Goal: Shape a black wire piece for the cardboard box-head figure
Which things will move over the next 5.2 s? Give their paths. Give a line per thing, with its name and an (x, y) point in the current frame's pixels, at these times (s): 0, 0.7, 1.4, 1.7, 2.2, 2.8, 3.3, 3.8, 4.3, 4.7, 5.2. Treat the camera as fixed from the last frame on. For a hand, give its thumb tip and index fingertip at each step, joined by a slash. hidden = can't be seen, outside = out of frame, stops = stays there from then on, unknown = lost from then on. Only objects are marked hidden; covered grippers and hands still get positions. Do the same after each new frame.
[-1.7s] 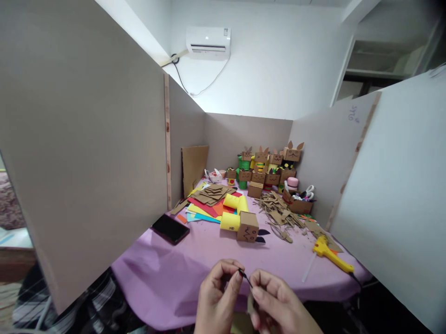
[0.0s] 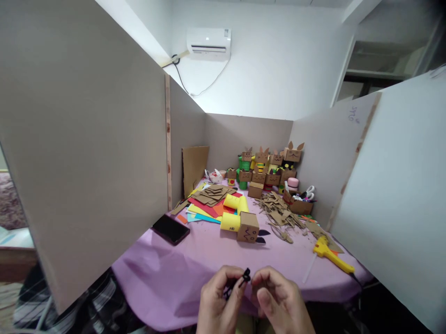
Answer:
left hand: (243, 282)/(244, 283) (249, 274)/(246, 282) (249, 275)/(245, 279) (247, 273)/(243, 273) (250, 272)/(251, 263) (252, 278)/(256, 272) (260, 283)/(261, 288) (250, 274)/(251, 277) (245, 269)/(246, 272) (251, 274)/(250, 283) (258, 280)/(255, 286)
right hand: (258, 291)/(253, 293) (253, 285)/(253, 304) (252, 287)/(251, 303) (254, 284)/(255, 301) (254, 282)/(255, 299) (256, 276)/(250, 282) (253, 281)/(251, 287) (258, 276)/(262, 295) (268, 270)/(274, 292) (276, 270)/(273, 285) (276, 267)/(275, 282)

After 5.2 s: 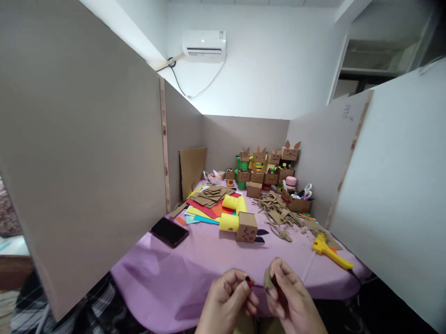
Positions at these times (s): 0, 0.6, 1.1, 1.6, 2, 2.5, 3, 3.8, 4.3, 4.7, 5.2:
black wire piece: (249, 280) (257, 283) (263, 286) (265, 293) (264, 292) (250, 279) (252, 283) (247, 282) (246, 285) (252, 288) (252, 291)
left hand: (254, 279)/(252, 285) (260, 287)/(262, 279) (258, 297)/(262, 325) (269, 298)/(272, 298) (265, 298)/(267, 290) (247, 279)/(247, 265) (250, 288)/(249, 268) (248, 282)/(247, 281) (244, 281)/(243, 280) (250, 287)/(247, 287) (253, 290)/(252, 289)
right hand: (272, 266)/(271, 281) (259, 271)/(262, 287) (266, 268)/(269, 284) (266, 265)/(265, 278) (266, 264)/(264, 275) (270, 275)/(271, 293) (253, 287)/(249, 292) (254, 284)/(252, 298) (254, 286)/(253, 300) (256, 280)/(254, 290) (257, 283)/(254, 294)

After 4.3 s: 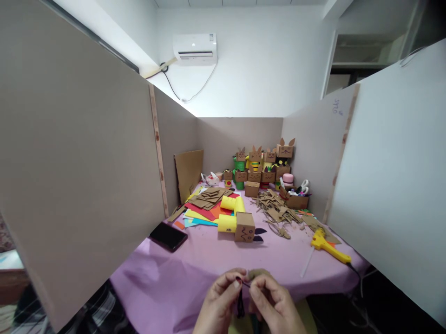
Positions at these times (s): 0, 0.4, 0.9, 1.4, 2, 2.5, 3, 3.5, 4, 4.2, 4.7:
black wire piece: (242, 286) (248, 289) (248, 292) (246, 294) (247, 285) (246, 290) (250, 299) (242, 289) (236, 287) (239, 285) (245, 294)
left hand: (239, 282)/(239, 281) (246, 288)/(244, 288) (249, 290)/(249, 289) (243, 283)/(238, 295) (246, 288)/(253, 285) (249, 288)/(252, 297) (251, 298)/(252, 319) (242, 285)/(245, 291) (238, 280)/(236, 287) (240, 282)/(238, 291) (245, 289)/(241, 307)
right hand: (250, 287)/(250, 301) (251, 280)/(251, 291) (252, 283)/(251, 294) (254, 291)/(254, 304) (253, 284)/(252, 294) (253, 281)/(247, 275) (247, 280)/(252, 295) (243, 292)/(247, 303) (248, 286)/(251, 295) (248, 284)/(251, 291) (244, 283)/(246, 295)

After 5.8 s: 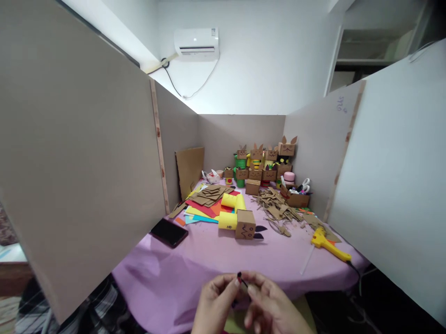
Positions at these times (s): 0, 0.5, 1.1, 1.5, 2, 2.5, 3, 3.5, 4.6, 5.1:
black wire piece: (242, 281) (237, 289) (238, 295) (236, 289) (237, 290) (237, 287) (238, 288) (244, 291) stops
left hand: (242, 279)/(243, 288) (235, 280)/(235, 290) (241, 294)/(237, 311) (237, 285)/(237, 297) (238, 289)/(242, 292) (237, 287)/(241, 286) (241, 286)/(242, 292) (245, 292)/(250, 301) (244, 291)/(244, 304) (244, 292)/(246, 301)
right hand: (249, 285)/(241, 280) (246, 302)/(243, 316) (235, 289)/(242, 303) (240, 301)/(236, 309) (241, 294)/(238, 304) (242, 295)/(235, 296) (240, 294)/(238, 303) (241, 288)/(242, 290) (244, 291)/(240, 293) (246, 293)/(242, 293)

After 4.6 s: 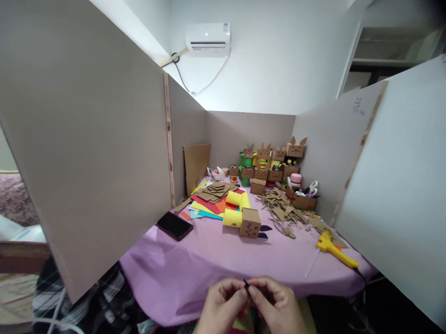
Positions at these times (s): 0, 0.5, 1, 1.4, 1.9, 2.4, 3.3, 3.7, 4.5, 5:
black wire piece: (247, 286) (247, 286) (247, 290) (246, 286) (247, 287) (249, 290) (250, 288) (249, 294) stops
left hand: (249, 287)/(249, 300) (250, 288)/(250, 297) (247, 286)/(247, 287) (245, 286)/(242, 280) (249, 287)/(246, 289) (250, 288)/(245, 292) stops
right hand: (248, 287)/(244, 288) (251, 289)/(246, 288) (251, 289)/(245, 292) (249, 291)/(243, 296) (250, 284)/(242, 283) (253, 281)/(248, 291) (252, 279)/(247, 283) (251, 291)/(245, 293) (249, 287)/(247, 295) (251, 283)/(252, 303)

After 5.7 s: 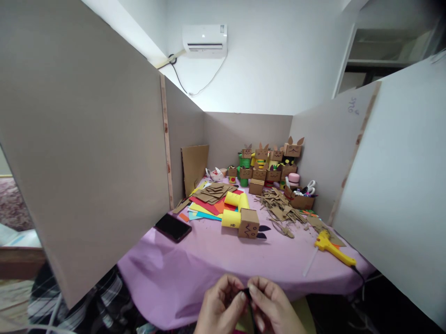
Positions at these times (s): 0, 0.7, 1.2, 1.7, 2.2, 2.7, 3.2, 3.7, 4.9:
black wire piece: (247, 293) (247, 292) (244, 291) (242, 290) (243, 289) (235, 294) (238, 280) (249, 281) (238, 284)
left hand: (248, 293)/(243, 297) (247, 289)/(245, 298) (242, 285)/(242, 294) (240, 283)/(239, 287) (233, 277)/(232, 282) (221, 270)/(219, 276) (229, 270)/(226, 275) (237, 276)/(234, 280) (230, 261)/(228, 268)
right hand: (249, 284)/(249, 295) (248, 285)/(248, 296) (246, 286)/(245, 297) (251, 283)/(242, 291) (251, 280)/(252, 295) (249, 285)/(249, 303) (248, 287)/(240, 279) (249, 287)/(247, 292) (245, 290)/(242, 298)

